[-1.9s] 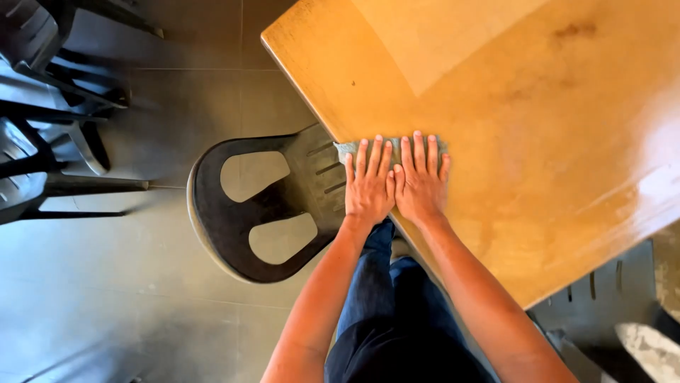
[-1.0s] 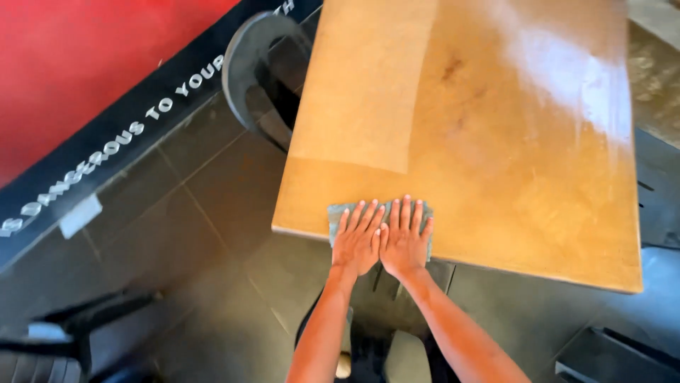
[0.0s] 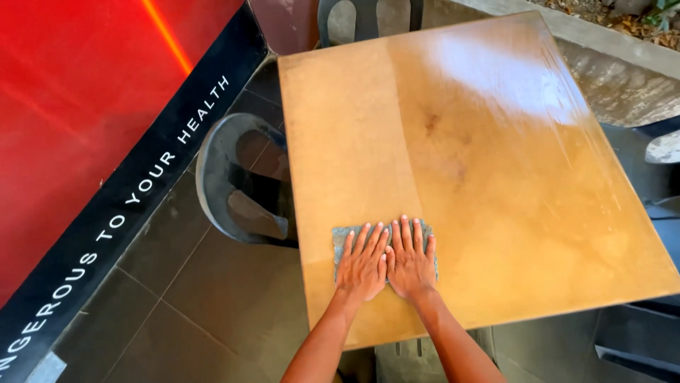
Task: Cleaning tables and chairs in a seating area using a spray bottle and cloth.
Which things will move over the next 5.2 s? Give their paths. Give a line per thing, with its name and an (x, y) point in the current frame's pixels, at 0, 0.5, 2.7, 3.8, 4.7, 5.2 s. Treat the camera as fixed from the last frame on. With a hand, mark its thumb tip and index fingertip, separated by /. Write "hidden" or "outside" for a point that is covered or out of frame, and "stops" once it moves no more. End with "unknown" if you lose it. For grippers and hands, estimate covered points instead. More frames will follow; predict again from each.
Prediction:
grey cleaning cloth: (384, 243) (366, 165) (364, 140) outside outside hidden
left hand: (382, 258)/(384, 229) (364, 177)/(363, 152) unknown
right hand: (389, 249)/(396, 222) (369, 169)/(374, 146) (322, 139)/(328, 145) outside outside unknown

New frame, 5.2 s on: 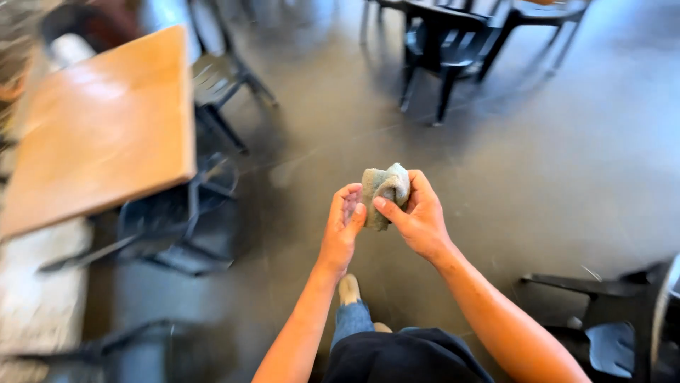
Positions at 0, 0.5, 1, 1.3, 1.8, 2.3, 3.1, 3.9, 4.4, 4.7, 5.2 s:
grey cleaning cloth: (384, 191) (425, 65) (438, 3) outside outside outside outside outside outside outside outside
left hand: (362, 205)/(360, 187) (407, 58)/(426, 65) (431, 1)/(441, 9) outside outside outside outside outside outside outside outside
right hand: (379, 200)/(389, 183) (416, 69)/(438, 42) outside outside outside outside outside outside outside outside outside

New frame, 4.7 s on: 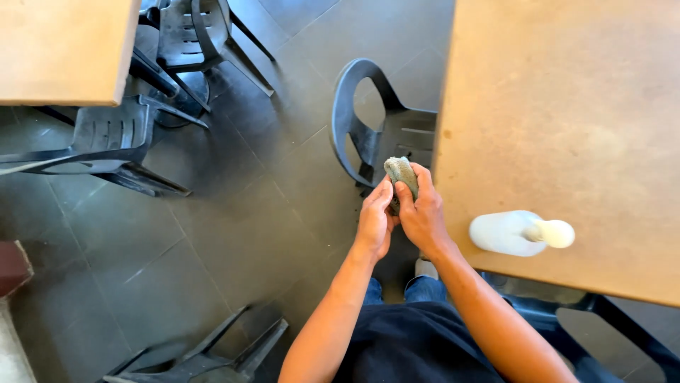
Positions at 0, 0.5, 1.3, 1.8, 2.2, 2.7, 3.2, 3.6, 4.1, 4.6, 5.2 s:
grey cleaning cloth: (402, 177) (369, 157) (303, 94) (313, 126) (341, 139) (333, 133) (335, 135) (306, 159) (311, 176) (314, 156) (317, 132)
black plastic chair: (380, 136) (380, 136) (344, 124) (331, 124) stops
left hand: (387, 183)/(399, 170) (365, 159)/(366, 156) (302, 104)/(296, 93) (307, 134)/(310, 133) (307, 160)/(308, 159) (308, 151)/(304, 140) (310, 154)/(303, 141) (304, 156)/(297, 142) (314, 159)/(311, 146) (321, 161)/(318, 147) (315, 158)/(312, 147)
right hand: (400, 184)/(410, 164) (365, 163)/(376, 156) (298, 96)/(305, 98) (313, 119)/(315, 120) (341, 145)/(346, 140) (327, 142)/(336, 127) (340, 146)/(339, 131) (322, 173)/(310, 159) (325, 185)/(314, 171) (335, 180)/(323, 165) (333, 150)/(325, 131)

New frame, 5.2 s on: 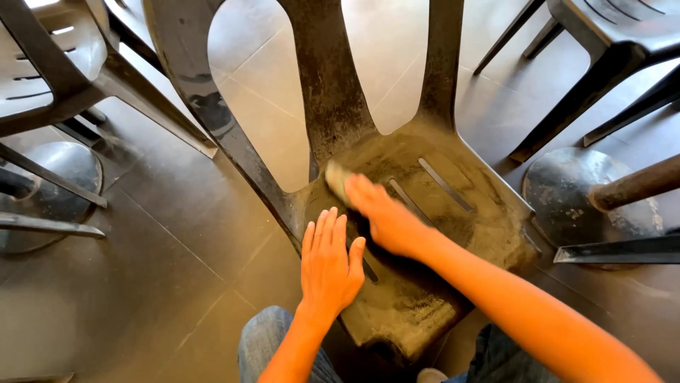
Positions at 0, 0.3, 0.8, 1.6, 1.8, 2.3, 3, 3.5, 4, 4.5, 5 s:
grey cleaning cloth: (340, 182) (385, 138) (363, 199) (445, 173) (364, 237) (443, 134) (399, 198) (408, 204) (280, 141) (283, 153) outside
black plastic chair: (356, 160) (356, 160) (356, 160) (356, 160) (356, 160) (356, 160) (356, 160) (356, 160) (336, 38) outside outside
left hand: (360, 240)/(342, 216) (343, 240)/(300, 212) (339, 238)/(306, 205) (363, 246)/(338, 215) (365, 240)/(341, 214) (379, 252)/(364, 215) (360, 209)/(345, 182) (364, 204)/(359, 183) outside outside outside
right hand: (382, 211)/(360, 174) (394, 177)/(391, 135) (395, 227)/(364, 200) (472, 209)/(447, 179) (405, 278)/(377, 242) (468, 166)/(458, 125) (375, 212)/(361, 182) (386, 223)/(394, 208) (276, 147)/(283, 150) (274, 155)/(284, 163) outside

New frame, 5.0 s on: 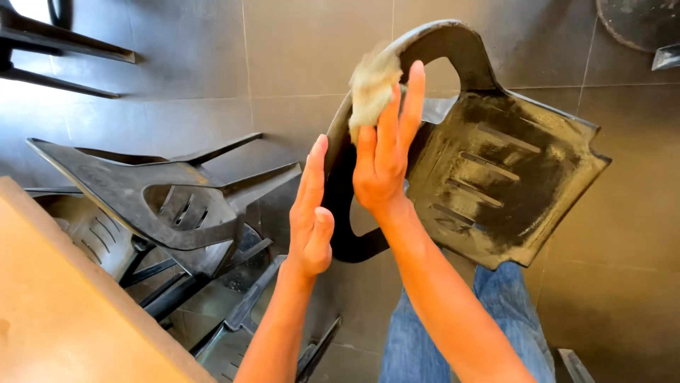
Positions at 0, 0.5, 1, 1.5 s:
grey cleaning cloth: (373, 88) (404, 31) (476, 24) (415, 42)
black plastic chair: (436, 160) (443, 156) (449, 119) (398, 152)
left hand: (320, 209)/(313, 146) (325, 178)/(305, 129) (383, 83)/(351, 44) (412, 100)/(411, 83)
right hand: (357, 143)/(376, 105) (372, 99)/(395, 50) (472, 55)/(487, 18) (449, 58)/(432, 52)

